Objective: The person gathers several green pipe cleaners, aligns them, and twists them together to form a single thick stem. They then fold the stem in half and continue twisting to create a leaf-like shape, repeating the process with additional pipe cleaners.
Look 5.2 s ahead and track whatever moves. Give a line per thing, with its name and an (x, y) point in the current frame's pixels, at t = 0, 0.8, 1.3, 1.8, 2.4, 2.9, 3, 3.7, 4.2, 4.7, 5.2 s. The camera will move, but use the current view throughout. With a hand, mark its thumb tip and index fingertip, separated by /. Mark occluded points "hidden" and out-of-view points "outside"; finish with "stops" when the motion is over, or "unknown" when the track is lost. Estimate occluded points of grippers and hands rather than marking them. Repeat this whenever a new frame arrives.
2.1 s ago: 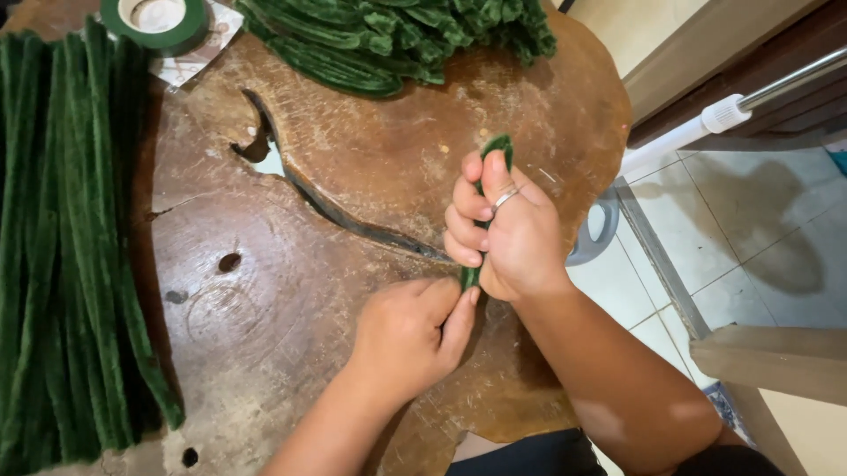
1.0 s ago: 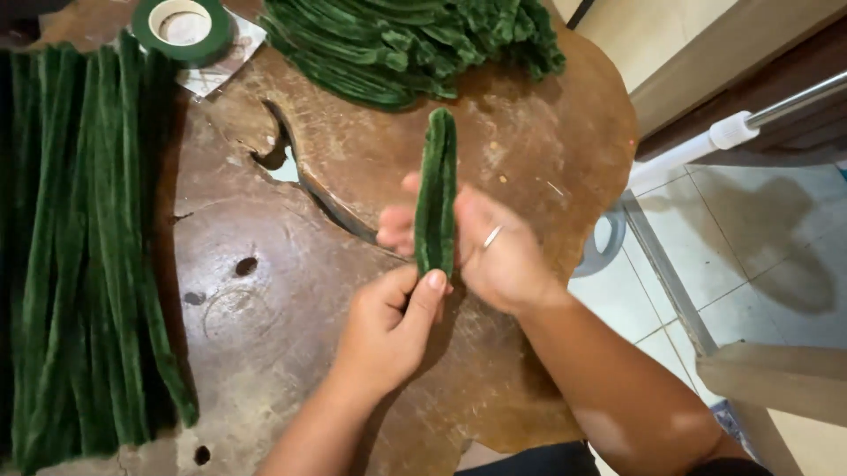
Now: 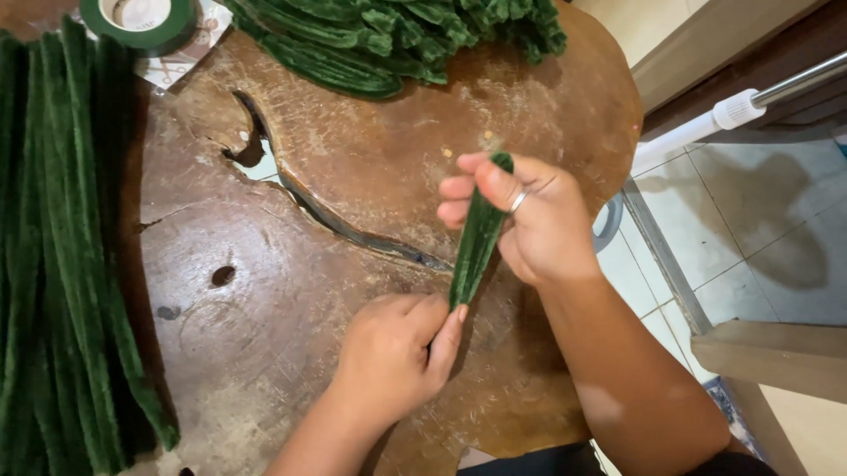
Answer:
green pipe cleaner leaf: (479, 238) (429, 206) (455, 216) (455, 219) (465, 225) (468, 225) (469, 223) (478, 225) (492, 235) (492, 230) (430, 206)
left hand: (462, 312)/(436, 339) (430, 286)/(426, 319) (446, 296)/(430, 327) (439, 293)/(426, 330) (448, 299)/(431, 329) (452, 296)/(432, 323) (450, 295)/(433, 324) (458, 299)/(445, 314) (465, 301)/(457, 307) (455, 291)/(443, 280) (441, 282)/(462, 303)
right hand: (481, 171)/(461, 167) (410, 250)/(403, 246) (434, 216)/(435, 206) (461, 207)/(444, 178) (464, 187)/(456, 190) (468, 176)/(467, 139) (475, 177)/(477, 143) (480, 177)/(475, 151) (493, 164)/(481, 143) (507, 174)/(505, 151) (497, 167)/(447, 129)

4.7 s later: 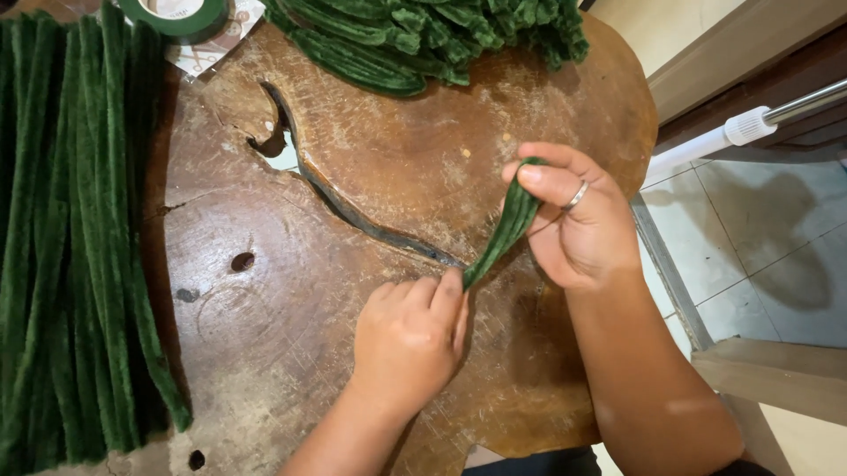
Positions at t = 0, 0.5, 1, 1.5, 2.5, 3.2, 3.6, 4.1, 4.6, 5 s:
green pipe cleaner leaf: (508, 230) (449, 203) (467, 207) (497, 254) (444, 196) (447, 193) (441, 194) (450, 194) (448, 195) (459, 203)
left hand: (468, 288)/(456, 277) (457, 277)/(476, 300) (460, 284)/(457, 331) (479, 313)/(461, 363) (424, 271)/(437, 300) (431, 271)/(445, 296) (409, 257)/(438, 287) (431, 262)/(452, 303) (422, 264)/(442, 294) (426, 262)/(444, 311)
right hand: (525, 176)/(524, 153) (520, 166)/(471, 128) (439, 221)/(426, 211) (493, 155)/(498, 176) (424, 240)/(428, 225) (434, 229)/(437, 207) (430, 231)/(435, 205) (440, 224)/(447, 201) (435, 231)/(440, 216) (441, 228)/(445, 206)

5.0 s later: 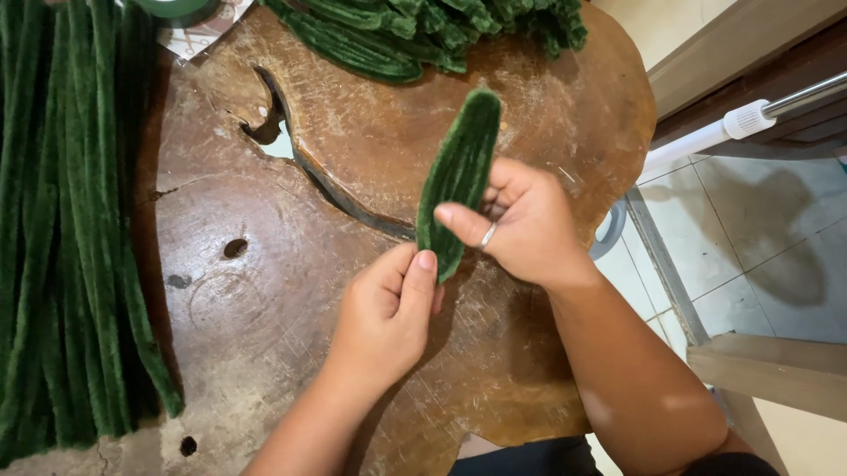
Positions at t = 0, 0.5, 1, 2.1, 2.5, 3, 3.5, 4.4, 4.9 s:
green pipe cleaner leaf: (455, 189) (470, 204) (493, 220) (395, 196) (394, 205) (393, 224) (386, 209) (329, 194) (332, 200)
left hand: (421, 249)/(439, 298) (439, 266)/(438, 299) (456, 280)/(434, 314) (385, 215)/(407, 226) (389, 221)/(408, 250) (394, 227)/(408, 233) (393, 225)/(406, 231) (344, 204)/(356, 162) (355, 213)/(376, 176)
right hand: (437, 215)/(441, 193) (480, 166)/(477, 143) (554, 90)/(529, 99) (413, 238)/(410, 233) (411, 228)/(415, 246) (403, 243)/(416, 275) (407, 226)/(402, 243) (416, 222)/(417, 252) (417, 222)/(407, 234)

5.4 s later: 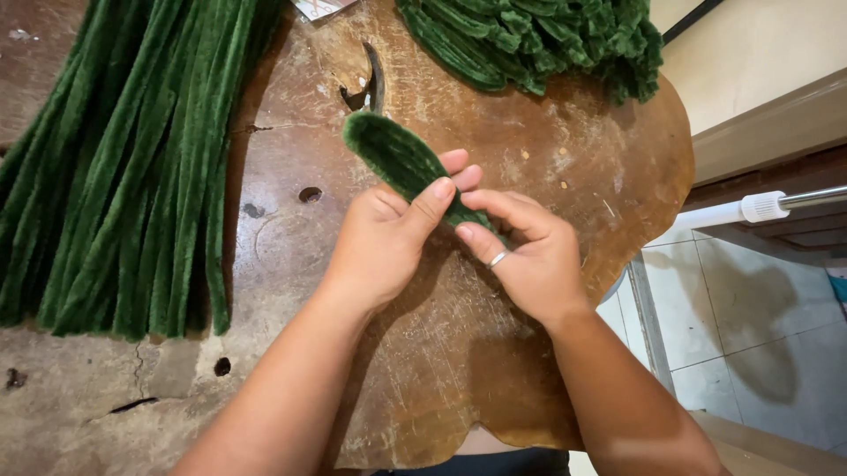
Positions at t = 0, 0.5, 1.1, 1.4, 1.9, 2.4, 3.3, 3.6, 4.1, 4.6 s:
green pipe cleaner leaf: (416, 172) (426, 178) (421, 187) (418, 192) (410, 184) (418, 192) (435, 153) (417, 163) (404, 185) (405, 197)
left hand: (448, 188)/(465, 163) (408, 161)/(420, 140) (391, 159)/(386, 105) (365, 154)/(390, 129) (470, 210)/(489, 173) (470, 216)/(479, 174) (456, 213)/(447, 247) (429, 196)/(441, 184) (360, 151)/(334, 89) (364, 147)/(374, 118)
right hand: (463, 230)/(468, 201) (477, 218)/(478, 206) (470, 234)/(469, 225) (473, 237)/(471, 228) (475, 229)/(465, 205) (466, 234)/(460, 247) (457, 228)/(450, 244) (456, 243)/(453, 260) (467, 244)/(467, 259) (460, 250)/(441, 249)

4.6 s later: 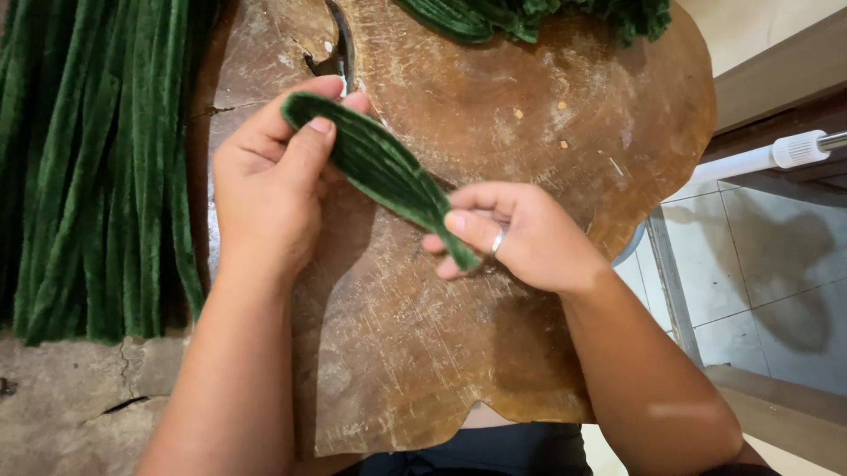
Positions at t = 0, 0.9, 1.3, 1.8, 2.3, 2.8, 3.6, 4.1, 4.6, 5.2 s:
green pipe cleaner leaf: (384, 172) (497, 130) (492, 124) (512, 143) (510, 150) (484, 130) (526, 151) (511, 152) (394, 87) (389, 172)
left hand: (328, 120)/(337, 86) (454, 187)/(470, 208) (445, 180)/(471, 210) (465, 203)/(484, 240) (475, 212)/(472, 257) (461, 198)/(469, 242) (490, 221)/(487, 275) (474, 217)/(478, 259) (436, 157)/(456, 147) (352, 110)/(386, 82)
right hand: (450, 225)/(431, 225) (463, 170)/(474, 169) (466, 165)/(468, 163) (456, 170)/(441, 154) (483, 132)/(481, 120) (458, 164)/(468, 154) (472, 155)/(477, 141) (779, 91)/(733, 99) (436, 205)/(432, 203) (425, 211)/(415, 220)

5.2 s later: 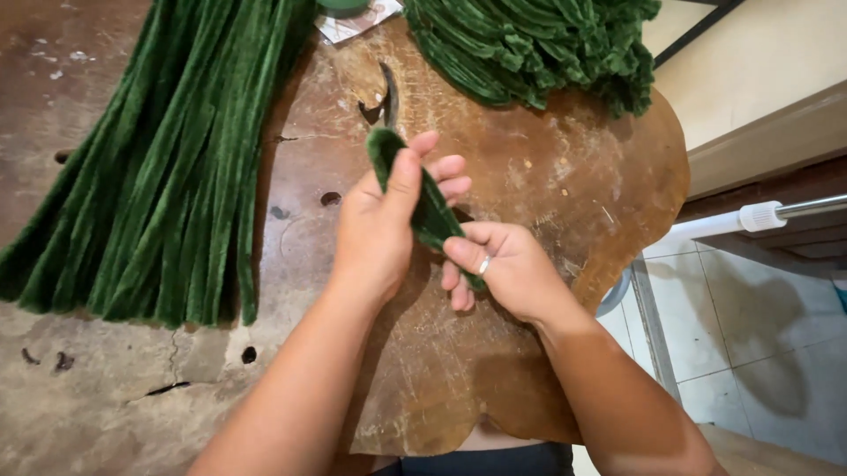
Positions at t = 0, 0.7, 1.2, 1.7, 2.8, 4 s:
green pipe cleaner leaf: (423, 205) (417, 203) (395, 188) (403, 181) (637, 79) (667, 108)
left hand: (407, 153)/(431, 134) (381, 142)/(403, 119) (332, 131)/(365, 107) (425, 187)/(414, 147) (397, 172)/(399, 132) (331, 248)/(339, 220)
right hand: (448, 241)/(437, 249) (455, 247)/(451, 251) (463, 243)/(455, 227) (464, 232)/(471, 199) (636, 122)/(649, 120) (633, 240)/(641, 212)

